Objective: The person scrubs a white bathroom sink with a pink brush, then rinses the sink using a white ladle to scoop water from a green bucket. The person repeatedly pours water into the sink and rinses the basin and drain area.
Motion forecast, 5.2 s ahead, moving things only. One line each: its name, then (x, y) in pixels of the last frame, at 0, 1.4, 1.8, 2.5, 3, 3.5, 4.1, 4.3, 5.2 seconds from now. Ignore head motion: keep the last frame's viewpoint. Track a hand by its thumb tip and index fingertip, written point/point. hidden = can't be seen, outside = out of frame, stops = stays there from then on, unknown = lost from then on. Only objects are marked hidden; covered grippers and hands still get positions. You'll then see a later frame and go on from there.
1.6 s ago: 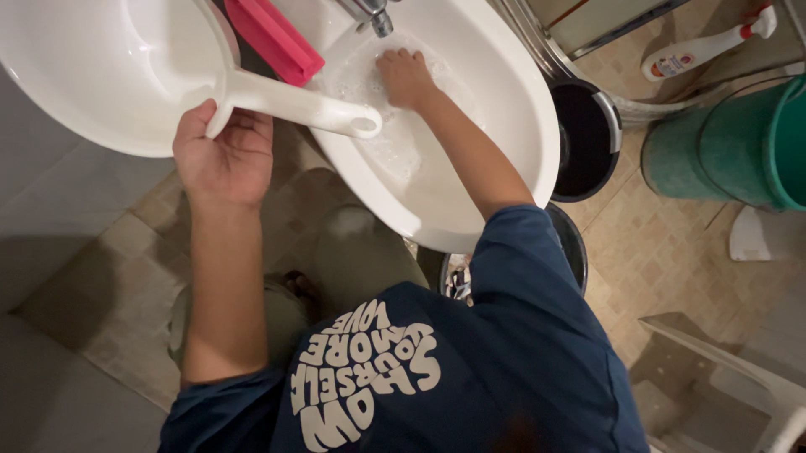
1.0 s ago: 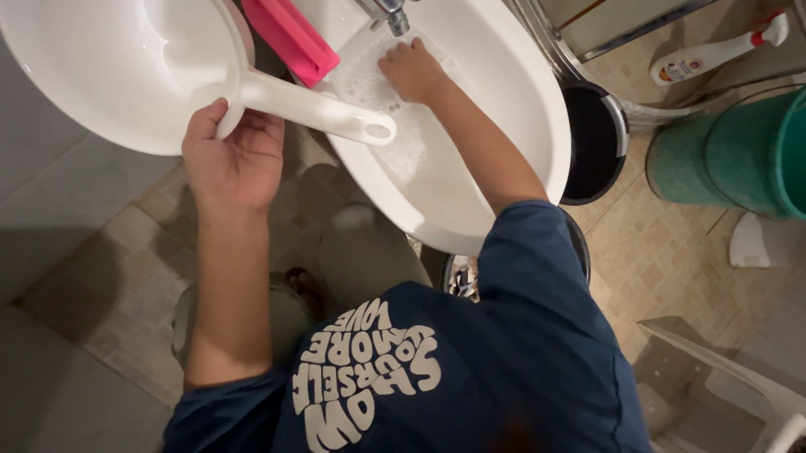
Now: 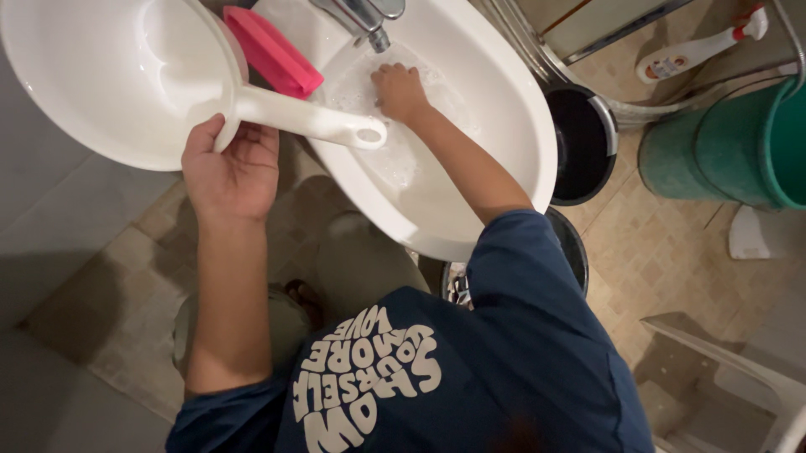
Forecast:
white plastic ladle: (145, 76) (139, 85) (142, 83) (140, 85) (141, 86) (136, 85) (126, 89) (126, 86) (135, 84)
left hand: (217, 118)/(229, 95) (211, 121)/(224, 102) (212, 121)/(226, 97) (210, 123)/(222, 100) (208, 123)/(220, 101) (206, 123)/(219, 104) (199, 129)/(212, 105) (198, 128)/(213, 106) (201, 121)/(217, 100)
right hand: (383, 107)/(378, 87) (384, 104)/(383, 91) (384, 100)/(383, 85) (379, 110)/(371, 79) (384, 93)/(381, 87) (383, 97)/(379, 91) (381, 95)/(376, 87) (383, 98)/(380, 91) (396, 128)/(383, 114)

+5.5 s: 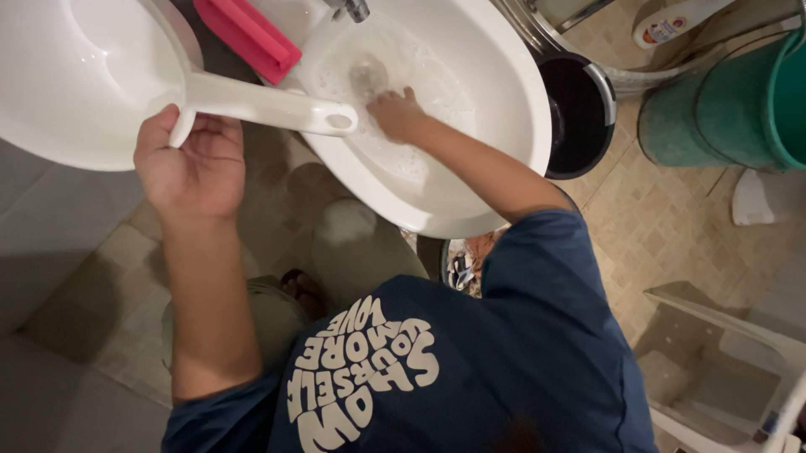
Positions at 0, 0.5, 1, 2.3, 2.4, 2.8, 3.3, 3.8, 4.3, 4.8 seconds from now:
right hand: (390, 122)/(375, 113) (422, 62)/(407, 59) (385, 78)/(370, 59) (372, 68)/(374, 72) (371, 66)/(374, 71) (374, 74)/(376, 67) (375, 61)/(367, 53) (376, 75)/(363, 72) (381, 93)/(369, 91) (372, 82)/(359, 75)

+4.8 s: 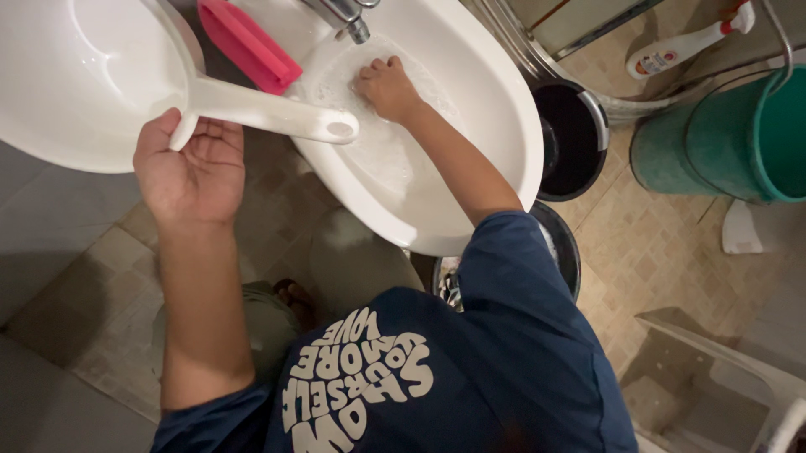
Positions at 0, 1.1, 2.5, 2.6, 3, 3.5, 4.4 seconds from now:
white plastic ladle: (98, 73) (178, 59) (205, 406) outside outside outside outside
left hand: (171, 113)/(185, 93) (241, 119)/(250, 94) outside/(390, 436) outside outside outside outside
right hand: (371, 99)/(359, 92) (409, 108)/(407, 101) outside outside outside outside outside

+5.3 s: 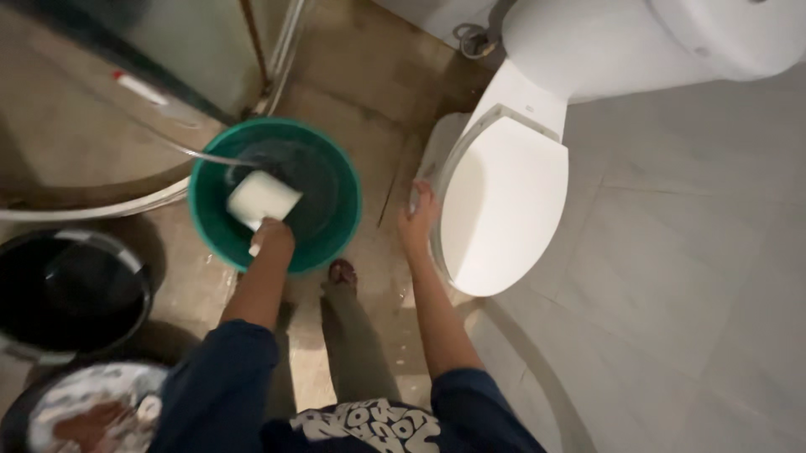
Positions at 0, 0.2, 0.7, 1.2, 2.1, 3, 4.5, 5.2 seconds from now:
white plastic ladle: (263, 201) (268, 208) (302, 204) (371, 118) (402, 73) (462, 37) (339, 126) (317, 163)
left hand: (283, 228)/(261, 216) (294, 227)/(274, 220) (293, 262)/(284, 238) (398, 202)/(380, 173) (430, 183)/(424, 172) (443, 30)/(466, 40) (352, 159)/(312, 119) (237, 343)/(210, 324)
right hand: (405, 209)/(415, 183) (402, 209)/(406, 184) (392, 185)/(390, 176) (432, 104)/(423, 105) (482, 109)/(453, 108) (559, 86)/(586, 66) (346, 158)/(330, 142) (229, 296)/(231, 286)

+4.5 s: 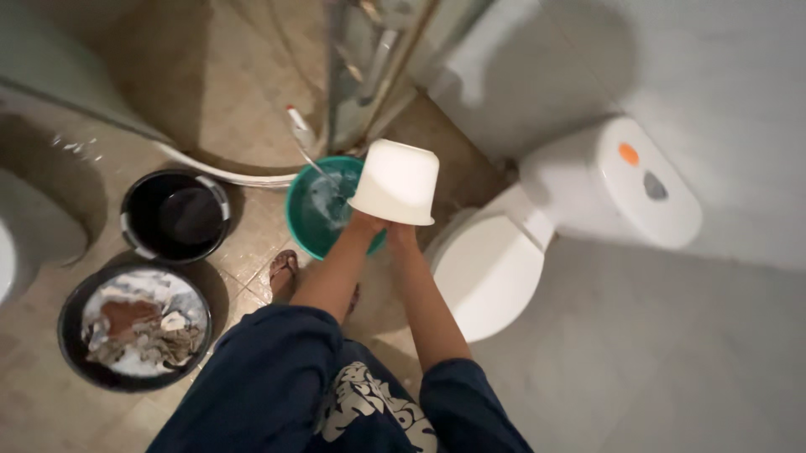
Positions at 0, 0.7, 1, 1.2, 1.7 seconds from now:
white plastic ladle: (397, 184) (374, 198) (327, 215) stops
left hand: (401, 194)/(391, 166) (299, 261)/(293, 244) (216, 336)/(203, 316) (198, 374)/(165, 348) outside
right hand: (399, 191)/(394, 181) (326, 220)/(324, 221) (279, 235)/(279, 235) (210, 288)/(206, 306) (95, 396)/(93, 429)

